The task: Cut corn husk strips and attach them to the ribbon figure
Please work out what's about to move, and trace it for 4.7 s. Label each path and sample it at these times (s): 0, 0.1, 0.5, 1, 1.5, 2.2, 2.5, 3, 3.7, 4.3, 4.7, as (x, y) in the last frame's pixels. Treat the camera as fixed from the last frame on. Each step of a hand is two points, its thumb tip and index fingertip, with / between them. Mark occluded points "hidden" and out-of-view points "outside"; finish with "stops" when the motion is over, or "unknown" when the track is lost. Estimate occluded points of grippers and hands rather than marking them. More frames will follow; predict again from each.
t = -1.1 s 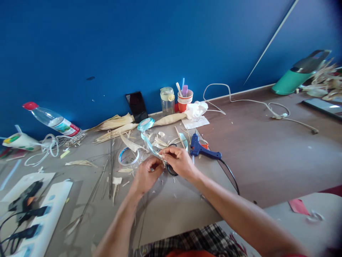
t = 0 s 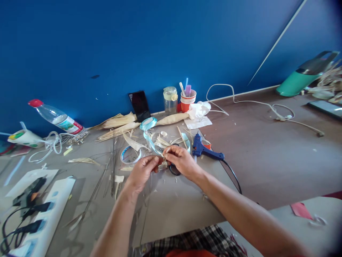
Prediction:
thin wire stem with corn husk strip: (163, 159) (162, 160) (164, 159) (164, 157) (164, 155) (165, 154) (165, 153) (164, 155) (162, 154) (164, 157) (154, 152)
left hand: (160, 158)/(163, 163) (162, 158)/(164, 166) (165, 162)/(166, 165) (165, 160)/(164, 166) (164, 159)/(162, 164) (164, 159)/(164, 165) (159, 155)/(164, 161) (165, 160)/(164, 165) (163, 157)/(164, 166) (165, 160)/(164, 169) (154, 157)/(154, 163)

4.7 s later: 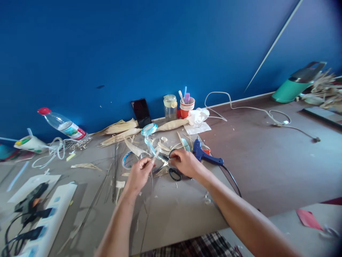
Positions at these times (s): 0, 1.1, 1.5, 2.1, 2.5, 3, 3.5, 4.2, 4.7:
black-handled scissors: (171, 167) (169, 162) (165, 151) (160, 170) (175, 157) (179, 166) (179, 172) stops
thin wire stem with corn husk strip: (155, 158) (143, 153) (146, 153) (153, 158) (148, 155) (148, 168) (151, 174) stops
left hand: (155, 162)/(155, 168) (144, 156)/(147, 161) (146, 157)/(149, 163) (153, 160)/(156, 167) (149, 158)/(152, 166) (148, 173)/(148, 178) (149, 178)/(146, 183) stops
right hand: (171, 160)/(171, 160) (177, 154)/(171, 153) (179, 145)/(175, 148) (163, 172)/(155, 156) (170, 156)/(165, 151) (182, 173)/(172, 167) (189, 177)/(175, 177) stops

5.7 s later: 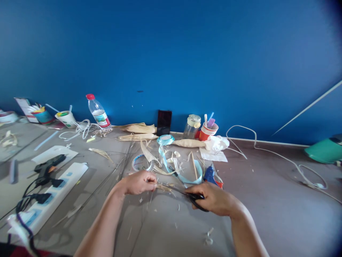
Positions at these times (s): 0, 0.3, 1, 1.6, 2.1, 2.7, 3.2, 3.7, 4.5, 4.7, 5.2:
black-handled scissors: (188, 195) (188, 195) (187, 175) (178, 180) (172, 182) (172, 184) (180, 175) (181, 177) (189, 181) stops
thin wire stem with corn husk strip: (158, 184) (158, 184) (159, 167) (159, 159) (156, 156) (149, 152) (151, 153) (160, 160) (164, 166) stops
loose corn husk piece: (166, 188) (166, 188) (166, 188) (166, 188) (166, 188) (166, 188) (168, 182) (175, 188) (168, 183) (167, 182) hidden
left hand: (155, 187)/(151, 192) (155, 187)/(151, 192) (158, 170)/(158, 177) (159, 162)/(159, 167) (156, 160)/(156, 164) (150, 156)/(150, 160) (152, 157)/(152, 161) (161, 163)/(161, 168) (162, 165)/(161, 168) (164, 166)/(163, 169) (166, 166)/(166, 170)
right hand: (199, 204)/(184, 201) (199, 203)/(184, 201) (190, 183)/(186, 170) (181, 188)/(181, 174) (175, 188)/(175, 185) (176, 189)/(175, 187) (179, 185)/(181, 179) (182, 181)/(186, 185) (169, 185)/(166, 179) (168, 186)/(166, 178) (173, 184)/(169, 170)

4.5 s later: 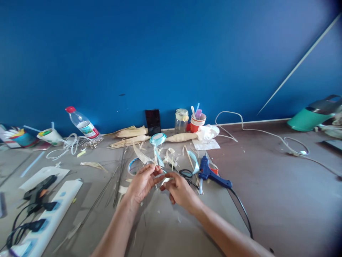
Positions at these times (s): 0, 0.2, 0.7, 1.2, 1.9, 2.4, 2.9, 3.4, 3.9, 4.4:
thin wire stem with corn husk strip: (158, 166) (160, 167) (159, 166) (157, 167) (157, 167) (158, 169) (163, 170) (170, 173) stops
left hand: (155, 166)/(156, 168) (157, 167)/(157, 169) (159, 166)/(161, 170) (158, 166)/(158, 170) (159, 168)/(157, 172) (160, 168)/(160, 173) (164, 169)/(166, 176) (171, 175)/(170, 182) (172, 176)/(169, 185) (171, 177)/(168, 185)
right hand: (166, 184)/(163, 178) (165, 185)/(162, 178) (169, 182)/(164, 169) (165, 189)/(157, 176) (166, 188)/(157, 176) (165, 189)/(159, 179) (169, 174)/(166, 173) (175, 169)/(172, 169) (176, 173)/(168, 172) (174, 173)/(170, 176)

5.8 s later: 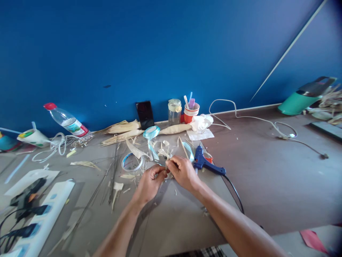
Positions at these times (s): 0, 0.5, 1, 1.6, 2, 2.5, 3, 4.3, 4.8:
right hand: (168, 162)/(169, 171) (169, 160)/(175, 171) (168, 161)/(174, 171) (167, 160)/(170, 167) stops

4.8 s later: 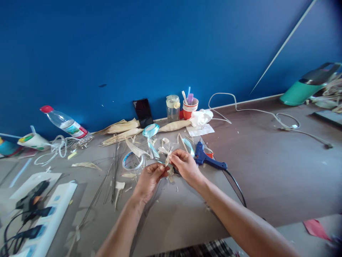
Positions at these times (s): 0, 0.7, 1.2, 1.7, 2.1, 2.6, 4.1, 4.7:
thin wire stem with corn husk strip: (167, 162) (166, 163) (157, 161) (152, 159) (150, 157) (137, 156) (155, 156) (158, 156)
left hand: (166, 167)/(166, 171) (165, 165)/(166, 170) (156, 161)/(158, 163) (153, 159)/(154, 162) (150, 158)/(151, 161) (134, 154)/(135, 156) (152, 164)/(153, 168) (155, 165)/(155, 169)
right hand: (169, 155)/(171, 162) (169, 157)/(172, 164) (167, 161)/(168, 167) (169, 159)/(166, 161) (182, 149)/(178, 144) (182, 153)/(177, 151) (159, 143)/(160, 144) (161, 148)/(162, 149)

